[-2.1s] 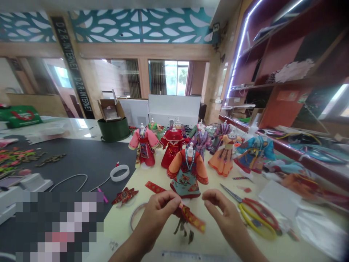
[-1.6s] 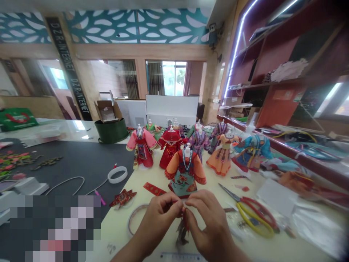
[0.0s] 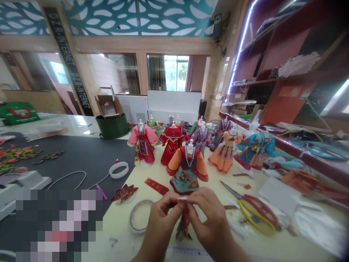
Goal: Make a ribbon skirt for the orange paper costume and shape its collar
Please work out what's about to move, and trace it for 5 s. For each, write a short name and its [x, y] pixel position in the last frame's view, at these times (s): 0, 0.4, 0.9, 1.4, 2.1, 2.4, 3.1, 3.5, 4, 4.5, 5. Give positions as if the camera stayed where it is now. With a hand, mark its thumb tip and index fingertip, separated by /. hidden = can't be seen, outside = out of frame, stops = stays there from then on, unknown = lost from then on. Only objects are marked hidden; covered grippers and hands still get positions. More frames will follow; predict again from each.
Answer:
left hand: [186, 201]/[185, 207] [184, 203]/[184, 208] [186, 204]/[183, 210] [185, 203]/[185, 210] [186, 202]/[184, 210] [185, 200]/[183, 207] [185, 203]/[184, 213] [182, 200]/[183, 209] [182, 204]/[184, 212] [182, 219]/[184, 204] [184, 203]/[180, 206]
right hand: [191, 203]/[187, 207] [188, 201]/[190, 212] [192, 208]/[186, 208] [191, 206]/[185, 208] [189, 199]/[191, 209] [193, 207]/[187, 207] [191, 200]/[192, 210] [189, 193]/[188, 201] [183, 206]/[186, 211] [184, 210]/[188, 218] [187, 207]/[186, 209]

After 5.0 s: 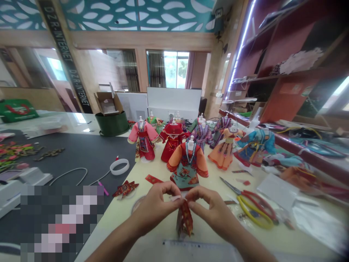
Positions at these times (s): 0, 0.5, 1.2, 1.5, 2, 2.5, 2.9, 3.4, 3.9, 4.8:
red and gold ribbon skirt with hanging strips: [185, 215] [186, 201] [187, 181] [186, 171] [188, 169] [187, 173] [164, 185] [176, 164] [178, 168] [179, 174]
left hand: [184, 198]/[181, 200] [183, 186]/[180, 189] [176, 170]/[174, 172] [176, 161]/[175, 162] [177, 158]/[177, 160] [174, 164]/[173, 165] [169, 160]/[170, 162] [183, 146]/[182, 151] [182, 149]/[185, 151] [178, 158]/[177, 160]
right hand: [188, 202]/[187, 204] [187, 207]/[187, 205] [204, 173]/[203, 175] [204, 164]/[202, 165] [202, 161]/[201, 162] [207, 167]/[205, 169] [210, 171]/[207, 175] [200, 145]/[196, 147] [200, 145]/[196, 149] [201, 163]/[198, 158]

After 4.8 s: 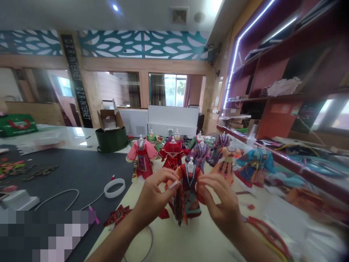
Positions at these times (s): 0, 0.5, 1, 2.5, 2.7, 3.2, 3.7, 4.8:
red and gold ribbon skirt with hanging strips: [179, 202] [186, 211] [189, 205] [188, 192] stops
left hand: [178, 182]/[177, 186] [182, 194]/[180, 198] [177, 189]/[175, 192] [179, 178]/[178, 178] [180, 177]/[177, 177] [179, 176]/[177, 177] [181, 174]/[179, 175] [179, 178]/[178, 179]
right hand: [202, 188]/[198, 183] [194, 217]/[189, 218] [207, 199]/[203, 204] [202, 184]/[200, 183] [201, 183]/[200, 183] [200, 181]/[199, 182] [198, 178]/[197, 180] [205, 185]/[204, 186]

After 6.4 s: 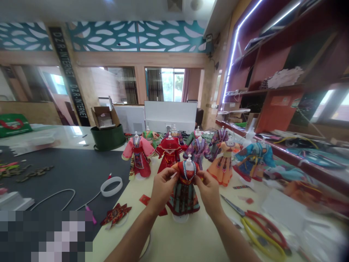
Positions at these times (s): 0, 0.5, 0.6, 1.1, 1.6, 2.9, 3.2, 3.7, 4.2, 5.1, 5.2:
red and gold ribbon skirt with hanging strips: [184, 191] [184, 191] [184, 191] [184, 191] [184, 191] [185, 198] [185, 199] [187, 198] [188, 209] [191, 241] [191, 246]
orange-sleeved paper costume with teal skirt on a mini mannequin: [185, 187] [185, 187] [185, 187] [185, 187] [185, 188] [187, 193] [187, 194] [189, 194] [192, 209] [202, 225] [201, 226]
left hand: [182, 173]/[180, 174] [183, 174]/[182, 175] [183, 174]/[181, 175] [185, 173]/[186, 170] [186, 174]/[188, 170] [189, 181]/[192, 171] [190, 181]/[191, 170] [172, 176]/[169, 172] [187, 195]/[181, 184] [205, 207]/[212, 208] [201, 213]/[210, 219]
right hand: [193, 174]/[192, 175] [191, 175]/[189, 176] [191, 174]/[188, 175] [189, 173]/[186, 169] [187, 174]/[184, 169] [186, 181]/[184, 174] [187, 180]/[185, 175] [191, 180]/[190, 177] [191, 187]/[190, 185] unknown

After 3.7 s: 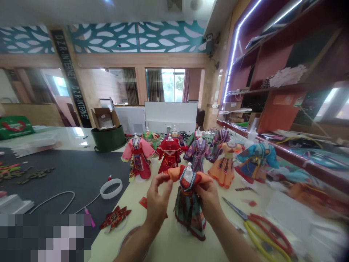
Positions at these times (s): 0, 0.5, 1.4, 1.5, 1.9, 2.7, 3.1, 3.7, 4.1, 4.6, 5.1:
red and gold ribbon skirt with hanging strips: [187, 202] [188, 214] [191, 249] [191, 254] [191, 234] stops
orange-sleeved paper costume with teal skirt on a mini mannequin: [190, 198] [192, 213] [203, 232] [202, 232] [192, 226] [191, 228] [193, 232] stops
left hand: [172, 179]/[169, 175] [188, 198]/[181, 187] [206, 214]/[213, 214] [202, 220]/[212, 227] [196, 242]/[199, 237] [183, 217]/[183, 206] [181, 213]/[193, 207] [183, 211]/[192, 210] [183, 213]/[190, 214] [184, 219]/[193, 219] [185, 222]/[190, 220]
right hand: [191, 183]/[191, 180] [192, 191]/[190, 189] unknown

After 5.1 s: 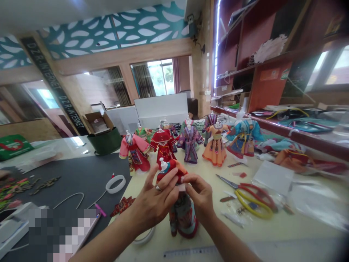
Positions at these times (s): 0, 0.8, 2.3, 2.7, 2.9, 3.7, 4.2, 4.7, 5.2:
red and gold ribbon skirt with hanging strips: [179, 203] [179, 197] [183, 194] [183, 194] [183, 194] [185, 194] [183, 202] [181, 204] [178, 205]
left hand: [172, 193]/[178, 192] [171, 192]/[177, 193] [177, 190]/[178, 192] [177, 190]/[180, 191] [178, 189]/[181, 191] [179, 195]/[181, 194] [177, 192]/[183, 194] [174, 192]/[182, 192] [172, 189]/[180, 187]
right hand: [184, 183]/[184, 182] [186, 168]/[189, 167] [191, 169]/[194, 167] [190, 168]/[192, 167] [190, 168]/[192, 166] [186, 176]/[187, 173] [183, 183]/[183, 183] [182, 185]/[179, 181] [181, 192]/[179, 187]

